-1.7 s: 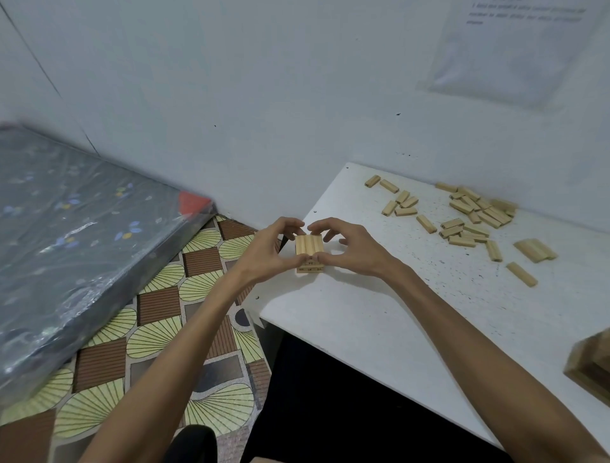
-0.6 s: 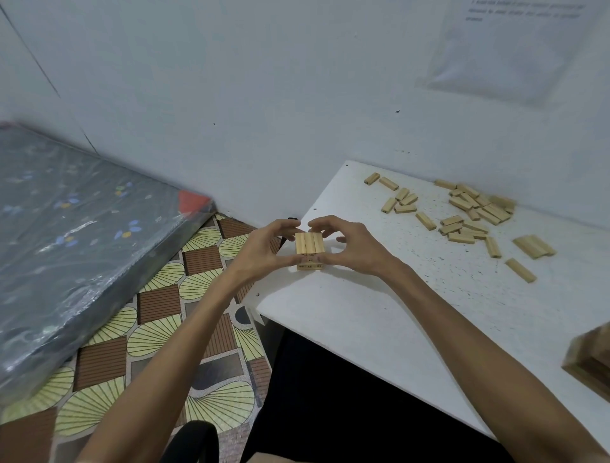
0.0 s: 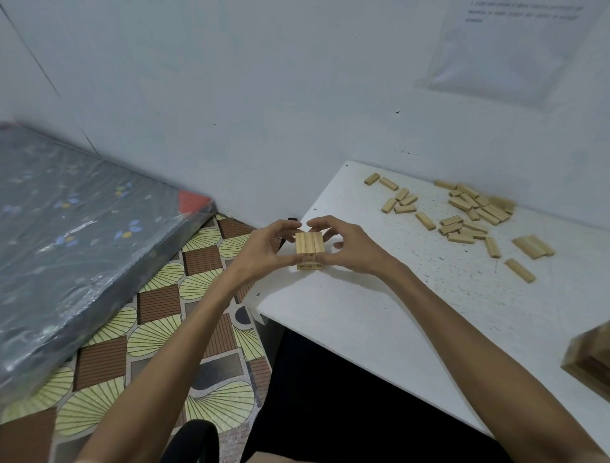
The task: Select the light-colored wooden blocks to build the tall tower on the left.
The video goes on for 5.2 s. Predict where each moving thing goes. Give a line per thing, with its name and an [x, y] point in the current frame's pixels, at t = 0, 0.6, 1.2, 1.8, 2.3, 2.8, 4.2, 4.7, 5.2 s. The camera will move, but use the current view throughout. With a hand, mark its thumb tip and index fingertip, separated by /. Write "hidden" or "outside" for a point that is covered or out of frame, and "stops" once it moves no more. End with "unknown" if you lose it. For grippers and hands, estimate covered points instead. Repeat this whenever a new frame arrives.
light wooden block: [461, 238] [461, 238] [461, 238] [461, 238] [461, 238] hidden hidden [434, 258] [396, 275]
light wooden block: [492, 246] [492, 246] [492, 246] [492, 246] [492, 246] [492, 246] hidden [470, 269] [424, 291]
light wooden block: [520, 270] [520, 270] [520, 270] [520, 270] [520, 270] [520, 270] [496, 248] [462, 270] [416, 294]
left hand: [305, 260]/[300, 226] [306, 268]/[300, 231] [306, 267]/[299, 228] [304, 269]/[297, 231] [329, 230]/[328, 210] [408, 243]/[411, 224] [455, 244]/[456, 241] [421, 259]/[426, 257] [383, 277]/[387, 275]
right hand: [313, 258]/[309, 224] [317, 267]/[315, 229] [312, 267]/[315, 226] [315, 267]/[317, 228] [341, 248]/[343, 218] [435, 260]/[439, 237] [493, 245]/[500, 246] [471, 280]/[474, 270] [419, 303]/[424, 293]

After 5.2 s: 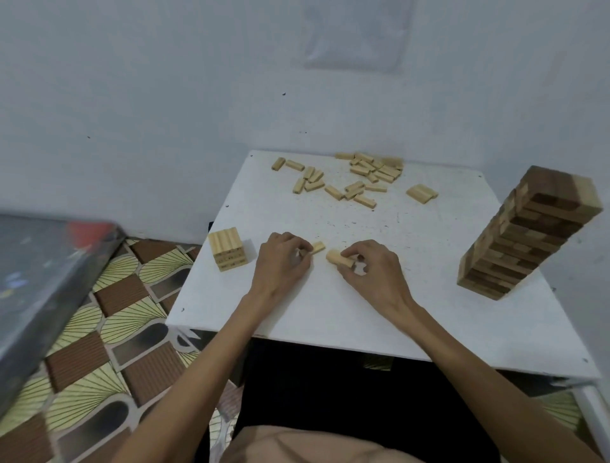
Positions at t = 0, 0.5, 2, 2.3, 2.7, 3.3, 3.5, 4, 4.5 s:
light wooden block: [315, 248] [328, 253] [328, 253] [328, 252] [328, 252] [293, 227] [268, 223] [220, 227] [220, 230]
light wooden block: [342, 256] [330, 259] [328, 259] [328, 260] [328, 260] [294, 235] [269, 230] [221, 234] [222, 237]
light wooden block: [337, 261] [330, 267] [328, 266] [328, 266] [328, 266] [295, 242] [271, 237] [225, 241] [225, 244]
left hand: [306, 254]/[310, 251] [313, 250]/[320, 245] [320, 270]/[321, 247] [320, 271]/[321, 259] [320, 273]/[320, 261] [287, 252]/[284, 235] [264, 248]/[259, 232] [217, 249]/[215, 234] [217, 253]/[214, 237]
right hand: [342, 268]/[344, 258] [334, 271]/[339, 244] [337, 269]/[331, 249] [338, 272]/[331, 253] [341, 271]/[336, 261] [309, 248]/[302, 231] [284, 242]/[277, 225] [240, 244]/[231, 229] [240, 247]/[232, 233]

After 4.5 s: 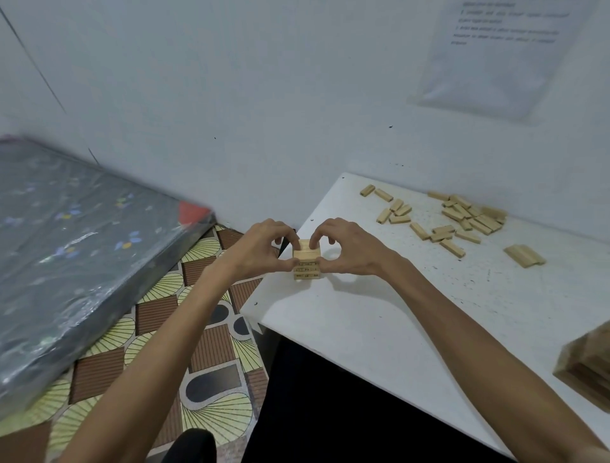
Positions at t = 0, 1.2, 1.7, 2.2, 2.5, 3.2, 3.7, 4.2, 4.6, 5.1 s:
light wooden block: [419, 231] [419, 231] [419, 231] [419, 231] [419, 231] [419, 231] [419, 231] [424, 233] [415, 233] [412, 241]
left hand: [298, 263]/[298, 247] [295, 265]/[298, 242] [294, 268]/[293, 234] [295, 269]/[295, 234] [296, 273]/[295, 232] [366, 248]/[369, 225] [423, 247]/[425, 231] [428, 239]/[423, 228] [418, 235]/[416, 230] [415, 243]/[414, 238]
right hand: [319, 262]/[315, 247] [317, 262]/[312, 240] [313, 265]/[310, 232] [313, 265]/[311, 232] [312, 270]/[312, 232] [387, 252]/[385, 232] [457, 266]/[457, 250] [460, 252]/[456, 245] [447, 243]/[444, 233] [438, 252]/[439, 238]

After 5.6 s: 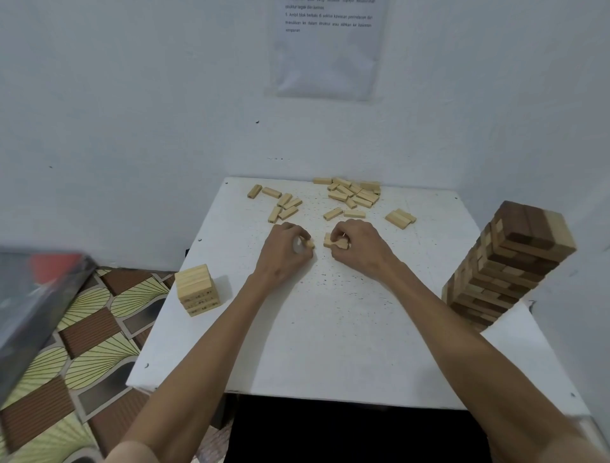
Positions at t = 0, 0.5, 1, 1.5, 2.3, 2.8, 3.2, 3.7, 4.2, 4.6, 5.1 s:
light wooden block: [308, 243] [304, 293] [313, 291] [312, 290] [309, 294] [301, 291] [255, 279] [176, 282] stops
pair of light wooden blocks: [335, 242] [335, 293] [328, 294] [327, 292] [323, 294] [314, 291] [270, 275] [194, 276] stops
left hand: [310, 245]/[309, 241] [302, 302]/[304, 290] [305, 299]/[313, 290] [306, 304]/[314, 267] [316, 308]/[313, 280] [307, 307]/[306, 293] [265, 292]/[262, 276] [189, 295]/[171, 258] stops
right hand: [335, 249]/[336, 242] [335, 300]/[330, 278] [338, 299]/[325, 274] [321, 307]/[334, 259] [322, 310]/[322, 281] [318, 304]/[314, 286] [274, 288]/[270, 269] [196, 292]/[188, 263] [199, 290]/[190, 261] stops

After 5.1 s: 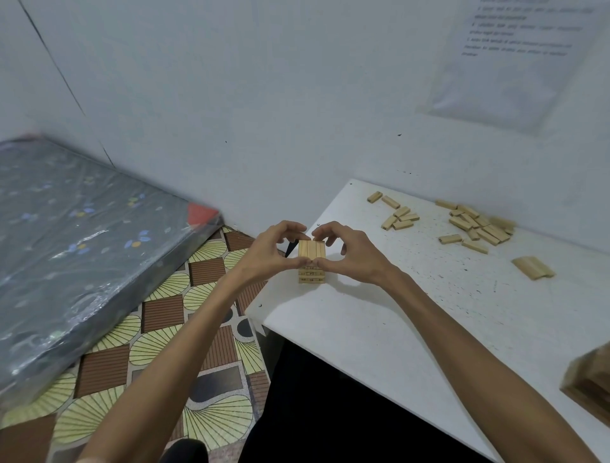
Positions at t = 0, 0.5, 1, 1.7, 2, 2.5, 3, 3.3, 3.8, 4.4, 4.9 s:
light wooden block: [475, 246] [475, 246] [475, 246] [475, 246] [475, 246] [475, 246] [475, 246] [475, 246] [480, 246] [477, 251] [470, 261]
pair of light wooden blocks: [530, 268] [530, 268] [530, 268] [530, 268] [530, 268] [530, 268] [530, 268] [530, 268] [530, 268] [522, 267] [509, 279]
left hand: [308, 261]/[304, 230] [310, 261]/[305, 231] [303, 262]/[299, 232] [302, 264]/[298, 232] [307, 267]/[299, 233] [322, 243]/[320, 221] [398, 253]/[400, 231] [434, 258]/[439, 242] [474, 261]/[481, 247] [468, 252]/[474, 250] [463, 260]/[469, 259]
right hand: [318, 262]/[316, 236] [317, 262]/[315, 237] [319, 266]/[317, 231] [318, 265]/[318, 233] [316, 267]/[316, 236] [343, 249]/[340, 231] [424, 265]/[425, 247] [469, 276]/[476, 260] [516, 283]/[527, 275] [525, 281]/[530, 278] [501, 284]/[516, 280]

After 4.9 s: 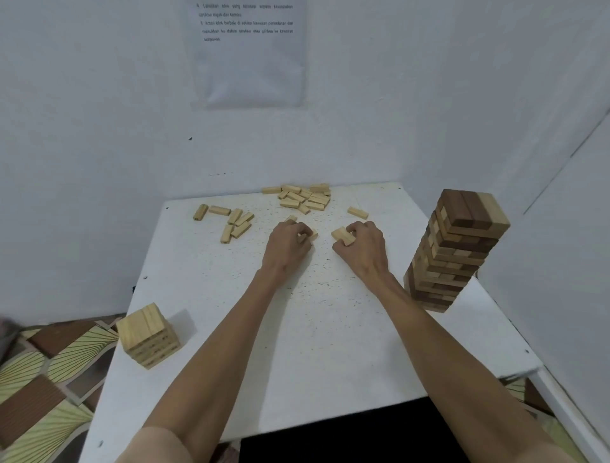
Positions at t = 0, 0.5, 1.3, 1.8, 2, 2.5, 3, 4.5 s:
light wooden block: [311, 236] [292, 291] [278, 325] [276, 322] [278, 321] [278, 320] [279, 320] [226, 303]
pair of light wooden blocks: [343, 236] [318, 296] [292, 334] [283, 333] [282, 333] [281, 333] [282, 332] [231, 317]
left hand: [305, 239]/[309, 234] [284, 299]/[290, 292] [264, 333]/[273, 313] [289, 342]/[274, 308] [285, 344]/[273, 299] [274, 342]/[270, 320] [270, 341]/[269, 325] [225, 335]/[216, 314]
right hand: [340, 243]/[348, 233] [320, 309]/[321, 288] [301, 339]/[291, 304] [293, 339]/[287, 307] [291, 341]/[282, 309] [291, 341]/[283, 313] [291, 340]/[282, 312] [250, 324]/[237, 303]

